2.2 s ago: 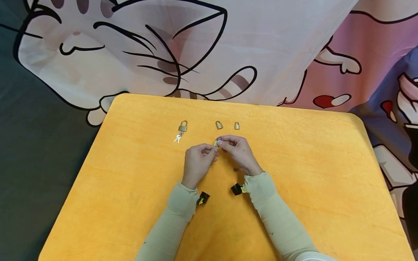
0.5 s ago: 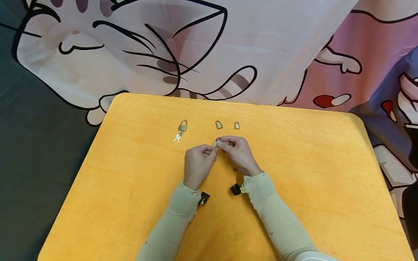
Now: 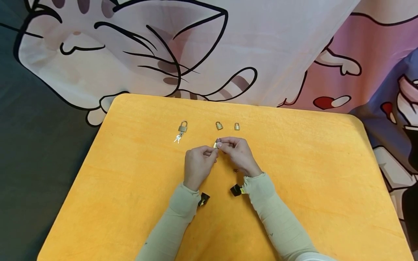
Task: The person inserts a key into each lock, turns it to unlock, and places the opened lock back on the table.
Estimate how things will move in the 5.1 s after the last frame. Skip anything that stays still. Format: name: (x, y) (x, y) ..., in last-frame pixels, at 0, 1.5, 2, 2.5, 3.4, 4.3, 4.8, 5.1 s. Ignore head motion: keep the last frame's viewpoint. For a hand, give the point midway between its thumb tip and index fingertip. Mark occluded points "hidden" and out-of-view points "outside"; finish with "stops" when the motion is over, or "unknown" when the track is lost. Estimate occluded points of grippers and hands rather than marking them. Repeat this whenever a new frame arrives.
small brass padlock: (216, 144) (216, 144) (216, 144) (216, 144) (212, 127) (198, 127) stops
small silver key: hidden hidden hidden hidden (211, 133) (198, 133) stops
left hand: (217, 151) (218, 151) (218, 151) (217, 151) (206, 148) (200, 151) stops
right hand: (216, 143) (216, 143) (216, 142) (216, 142) (212, 125) (198, 127) stops

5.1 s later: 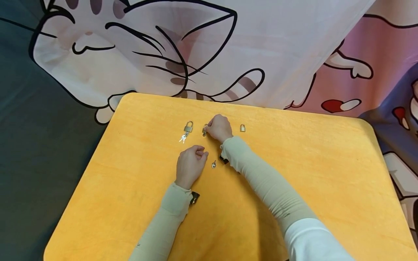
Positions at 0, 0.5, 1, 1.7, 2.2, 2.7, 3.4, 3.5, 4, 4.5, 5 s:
medium brass padlock: (225, 127) (225, 127) (225, 127) (224, 128) (226, 129) (227, 129) (227, 137) (227, 139) stops
silver key with ring: (214, 165) (214, 165) (214, 165) (216, 165) (219, 158) (219, 148) (223, 147) (223, 147) stops
left hand: (206, 151) (210, 155) (215, 165) (215, 168) (217, 161) (219, 151) (223, 149) (223, 148) (224, 149) stops
right hand: (205, 129) (213, 125) (224, 124) (223, 129) (224, 130) (226, 129) (228, 137) stops

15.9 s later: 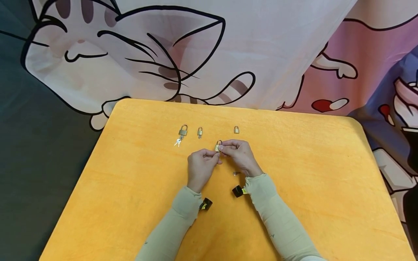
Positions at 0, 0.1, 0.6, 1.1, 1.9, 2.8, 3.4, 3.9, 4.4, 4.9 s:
medium brass padlock: (218, 147) (218, 147) (217, 147) (218, 147) (218, 142) (214, 133) stops
silver key with ring: hidden hidden hidden hidden (217, 148) (214, 139) stops
left hand: (220, 155) (219, 155) (219, 156) (218, 155) (215, 157) (213, 157) (213, 156) (216, 157) (235, 171) (235, 176)
right hand: (219, 146) (219, 146) (219, 147) (219, 146) (219, 139) (214, 130) (217, 131) (228, 128) (240, 126) (237, 128)

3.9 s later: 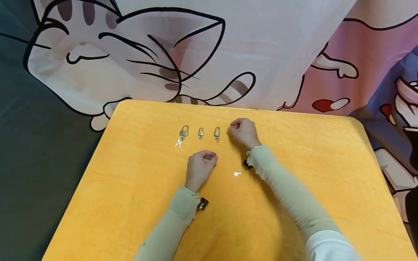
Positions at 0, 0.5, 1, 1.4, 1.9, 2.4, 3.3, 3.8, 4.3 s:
small brass padlock: (237, 130) (237, 130) (237, 131) (237, 132) (236, 135) (232, 136) (225, 146) stops
small silver key: (237, 173) (237, 173) (238, 173) (238, 174) (234, 167) (227, 156) (221, 153) stops
left hand: (217, 157) (235, 171) (236, 176) (238, 176) (233, 169) (227, 159) (221, 154) stops
right hand: (229, 128) (241, 127) (238, 128) (236, 131) (236, 135) (231, 135) (225, 145) stops

